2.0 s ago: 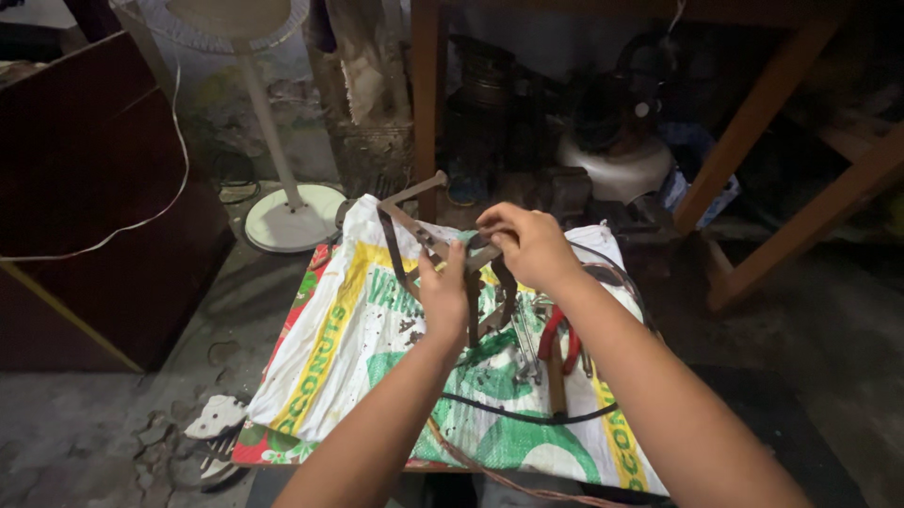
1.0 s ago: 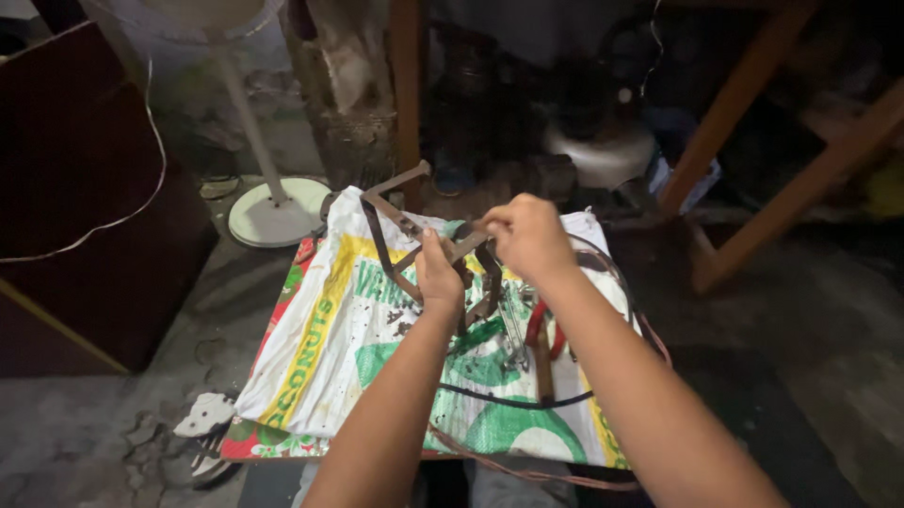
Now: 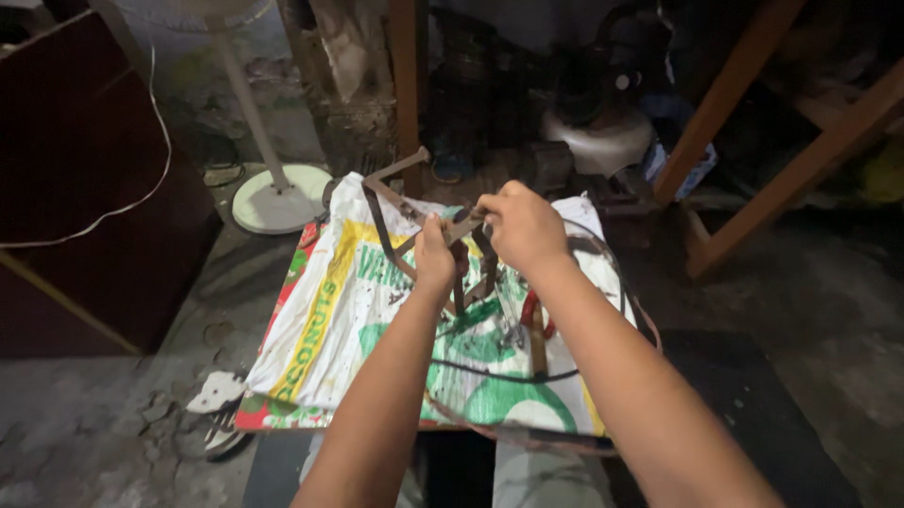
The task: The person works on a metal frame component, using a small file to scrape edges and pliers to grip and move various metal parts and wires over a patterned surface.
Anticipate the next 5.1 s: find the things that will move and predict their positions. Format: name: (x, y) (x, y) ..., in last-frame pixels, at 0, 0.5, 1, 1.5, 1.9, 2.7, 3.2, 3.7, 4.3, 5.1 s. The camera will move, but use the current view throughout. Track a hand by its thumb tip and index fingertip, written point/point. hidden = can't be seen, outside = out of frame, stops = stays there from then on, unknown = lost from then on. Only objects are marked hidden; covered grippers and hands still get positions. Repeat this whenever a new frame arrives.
small abrasive scraper: (477, 214) (480, 220) (499, 213) (474, 220) (466, 224) (453, 231) (449, 232) (488, 214) (473, 221) (481, 215)
right hand: (488, 220)/(479, 216) (491, 226)/(483, 219) (514, 217)/(495, 211) (490, 220)/(479, 220) (484, 225)/(474, 225) (466, 230)/(458, 228) (467, 236)/(462, 229) (491, 214)/(492, 210) (470, 219)/(471, 213) (479, 212)/(480, 206)

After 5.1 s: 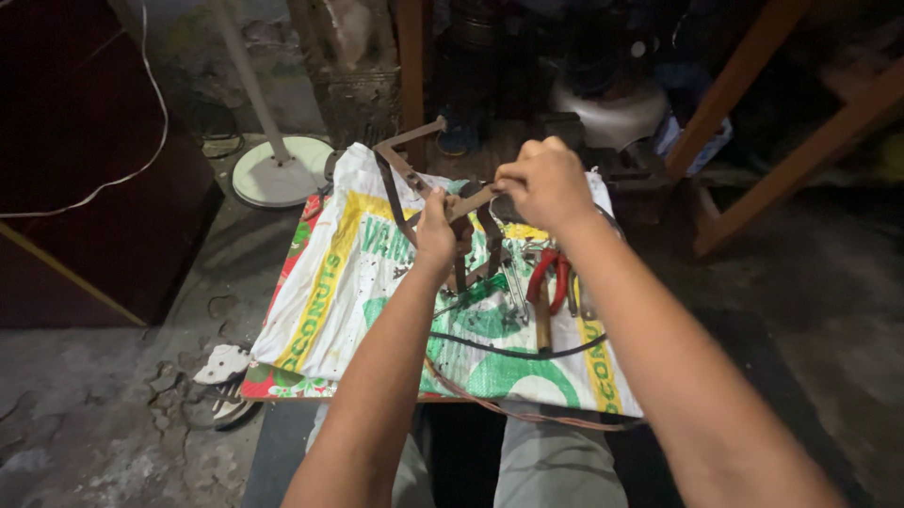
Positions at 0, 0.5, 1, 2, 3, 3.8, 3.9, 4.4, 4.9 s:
small abrasive scraper: (496, 188) (462, 205) hidden hidden (465, 209) (469, 214) (469, 219) (484, 195) hidden
right hand: (494, 184)/(495, 177) (465, 204)/(467, 197) (456, 216)/(455, 209) (480, 217)/(460, 211) (478, 211)/(470, 200) (475, 225)/(471, 203) (473, 230)/(468, 205) (490, 200)/(484, 192) (493, 206)/(472, 191)

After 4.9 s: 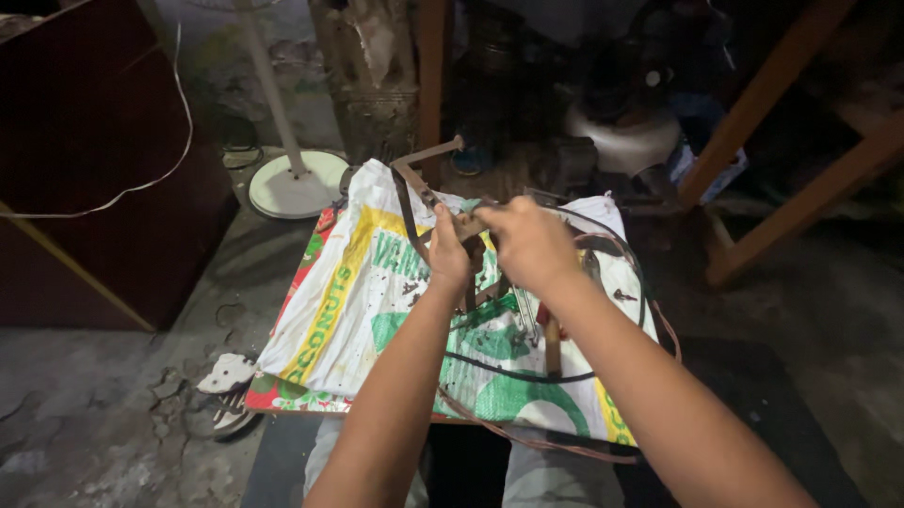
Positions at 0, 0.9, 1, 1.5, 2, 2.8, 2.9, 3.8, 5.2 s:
right hand: (504, 226)/(485, 211) (533, 231)/(501, 209) (531, 225)/(510, 208) (513, 232)/(494, 195) (541, 242)/(513, 208) (542, 251)/(518, 216) (533, 234)/(513, 205) (516, 224)/(497, 188) (531, 237)/(512, 184)

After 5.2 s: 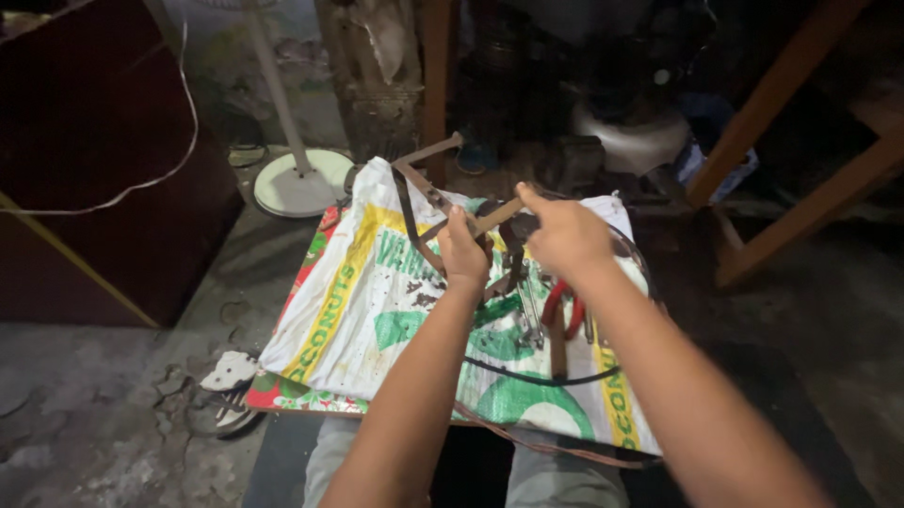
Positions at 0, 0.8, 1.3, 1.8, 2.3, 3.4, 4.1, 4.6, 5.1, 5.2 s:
rusty metal frame: (460, 223) (462, 224) (464, 226) (465, 226) (481, 242) (483, 240) (479, 236) stops
left hand: (452, 210)/(478, 228) (453, 210)/(480, 230) (458, 197)/(449, 216) (465, 230)/(448, 208) (524, 220)/(495, 201) (458, 219)/(461, 220) (460, 213)/(461, 216) (461, 213)/(461, 215) (469, 245)/(480, 202) (467, 273)/(475, 240)
right hand: (539, 237)/(520, 183) (519, 250)/(503, 198) (531, 244)/(504, 193) (539, 244)/(513, 190) (556, 235)/(533, 182) (582, 244)/(587, 194) (515, 259)/(515, 194) (526, 266)/(512, 197) (511, 237)/(509, 184) (510, 235)/(510, 180)

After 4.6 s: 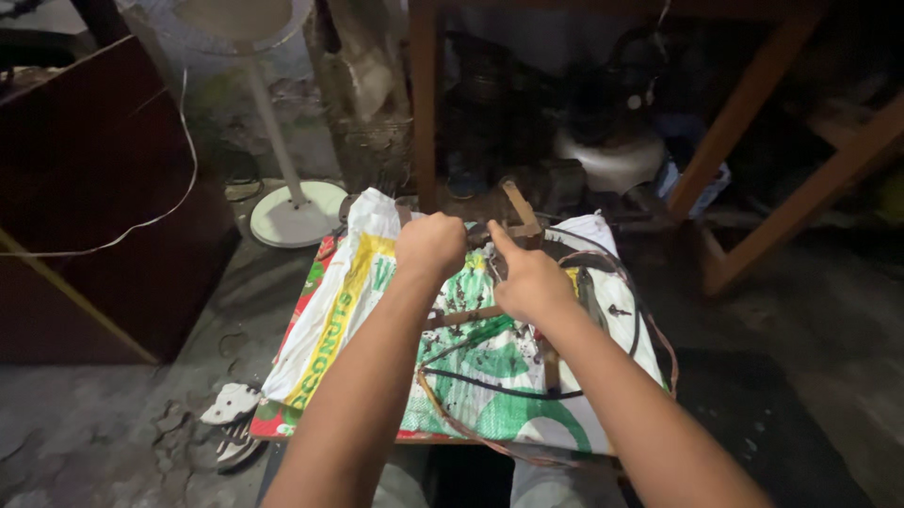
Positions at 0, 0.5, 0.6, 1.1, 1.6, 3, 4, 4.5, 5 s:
left hand: (451, 244)/(451, 246) (459, 273)/(467, 234) (458, 300)/(464, 269) (437, 267)/(427, 275) (432, 273)/(426, 278) (430, 271)/(428, 274) (433, 279)/(428, 282) stops
right hand: (513, 291)/(498, 228) (498, 265)/(494, 216) (497, 263)/(495, 213) (501, 266)/(496, 211) (496, 256)/(489, 208) (515, 301)/(505, 226) (535, 242)/(514, 229) (515, 240)/(504, 232) (515, 237)/(504, 233)

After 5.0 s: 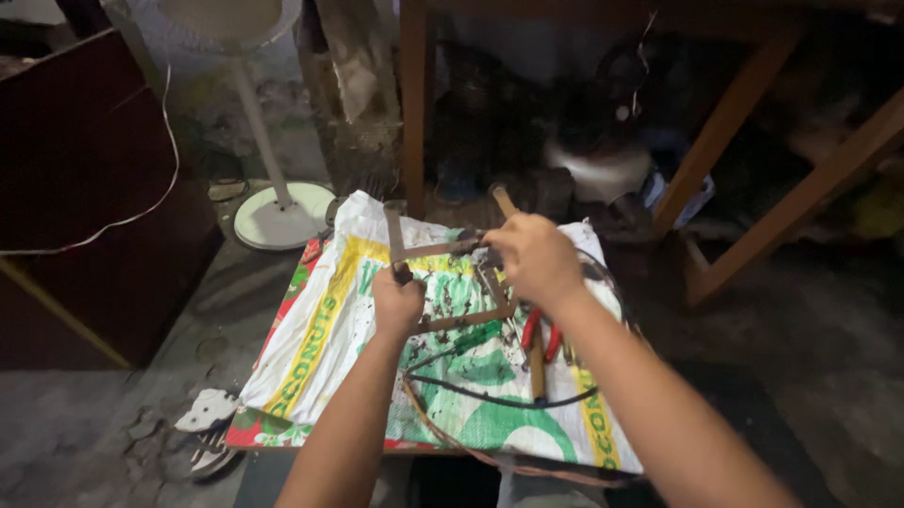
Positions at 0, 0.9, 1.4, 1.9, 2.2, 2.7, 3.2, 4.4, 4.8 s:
small abrasive scraper: (483, 241) (518, 231) hidden hidden hidden hidden hidden hidden hidden
right hand: (500, 247)/(489, 242) (532, 234)/(522, 226) (506, 247)/(486, 238) (485, 263)/(470, 234) (531, 296)/(488, 245) (503, 271)/(479, 220) (526, 293)/(492, 233) (519, 279)/(491, 214) (536, 286)/(494, 237)

